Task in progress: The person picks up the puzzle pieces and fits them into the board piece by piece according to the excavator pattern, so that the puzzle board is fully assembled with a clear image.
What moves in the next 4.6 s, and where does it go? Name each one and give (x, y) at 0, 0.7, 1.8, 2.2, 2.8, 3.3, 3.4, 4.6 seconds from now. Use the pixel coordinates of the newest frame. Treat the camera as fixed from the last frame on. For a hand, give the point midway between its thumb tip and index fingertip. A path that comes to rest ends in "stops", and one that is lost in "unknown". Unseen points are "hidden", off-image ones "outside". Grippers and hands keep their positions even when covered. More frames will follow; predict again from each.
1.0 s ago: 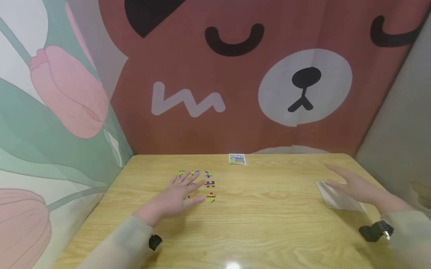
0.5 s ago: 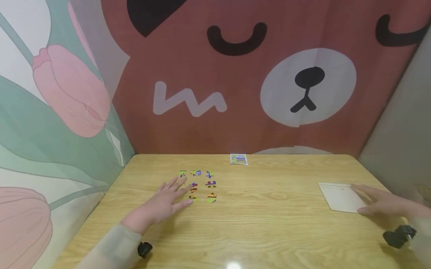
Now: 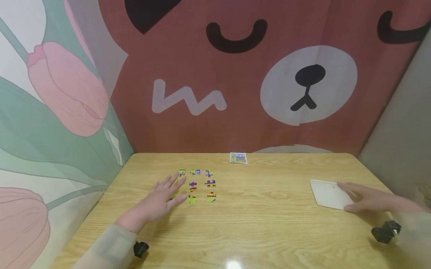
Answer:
white square puzzle board: (334, 195) (267, 191) (248, 193) stops
green and blue corner puzzle piece: hidden (172, 197) (173, 199) (205, 185) (239, 194) (240, 197) stops
left hand: (187, 187) (176, 189) (175, 193) (206, 181) (242, 189) (242, 193) (242, 194) (231, 186)
right hand: (343, 194) (278, 192) (259, 193) unknown

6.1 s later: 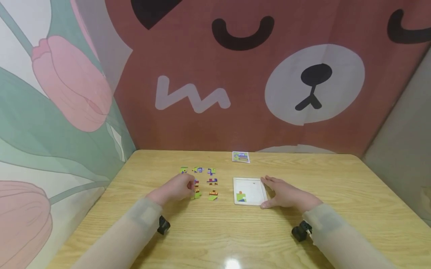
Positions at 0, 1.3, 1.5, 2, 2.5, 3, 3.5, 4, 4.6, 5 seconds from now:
green edge puzzle piece: (197, 195) (251, 197) stops
left hand: (196, 192) (252, 193) (252, 193) (251, 197) (250, 198) (248, 198) (247, 195) (247, 196) (234, 191) (217, 194)

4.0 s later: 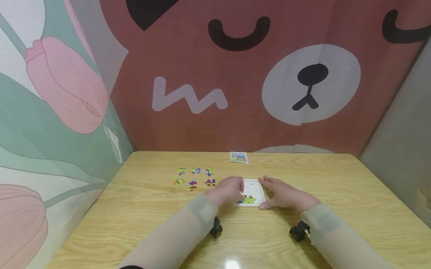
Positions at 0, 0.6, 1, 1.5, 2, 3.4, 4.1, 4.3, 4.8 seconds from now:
green and orange corner puzzle piece: (212, 196) (212, 196) (212, 196) (212, 197) (232, 198) (259, 198) stops
left hand: (245, 196) (232, 191) (215, 195) (214, 196) (233, 191) (259, 195) (258, 195) (257, 190) (214, 174)

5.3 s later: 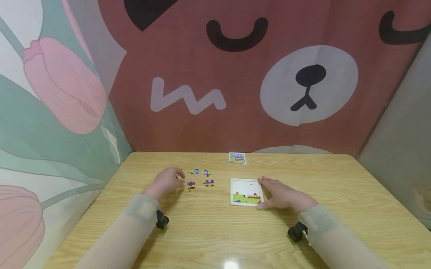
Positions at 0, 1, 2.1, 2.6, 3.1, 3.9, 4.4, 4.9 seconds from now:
green puzzle piece with orange spot: hidden (177, 182) (210, 180) (235, 186) (238, 191) stops
left hand: (185, 182) (176, 183) (210, 178) (236, 185) (240, 188) (239, 191) (237, 186) (203, 177)

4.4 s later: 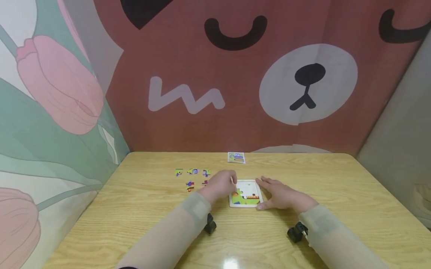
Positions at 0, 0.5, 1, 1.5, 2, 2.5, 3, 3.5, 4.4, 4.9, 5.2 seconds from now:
purple, red and green puzzle piece: (190, 186) (190, 186) (190, 186) (189, 184) (201, 186) (228, 183) (244, 190) stops
left hand: (236, 186) (202, 177) (192, 185) (190, 183) (204, 180) (229, 178) (246, 184) (246, 188) (247, 192) (219, 176) (208, 179)

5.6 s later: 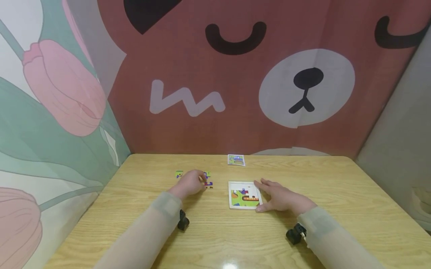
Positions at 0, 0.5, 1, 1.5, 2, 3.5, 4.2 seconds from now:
purple and red edge puzzle piece: (208, 185) (208, 183) (222, 183) (249, 187) (253, 191) stops
left hand: (208, 186) (207, 184) (221, 180) (248, 184) (253, 190) (253, 192) (191, 172)

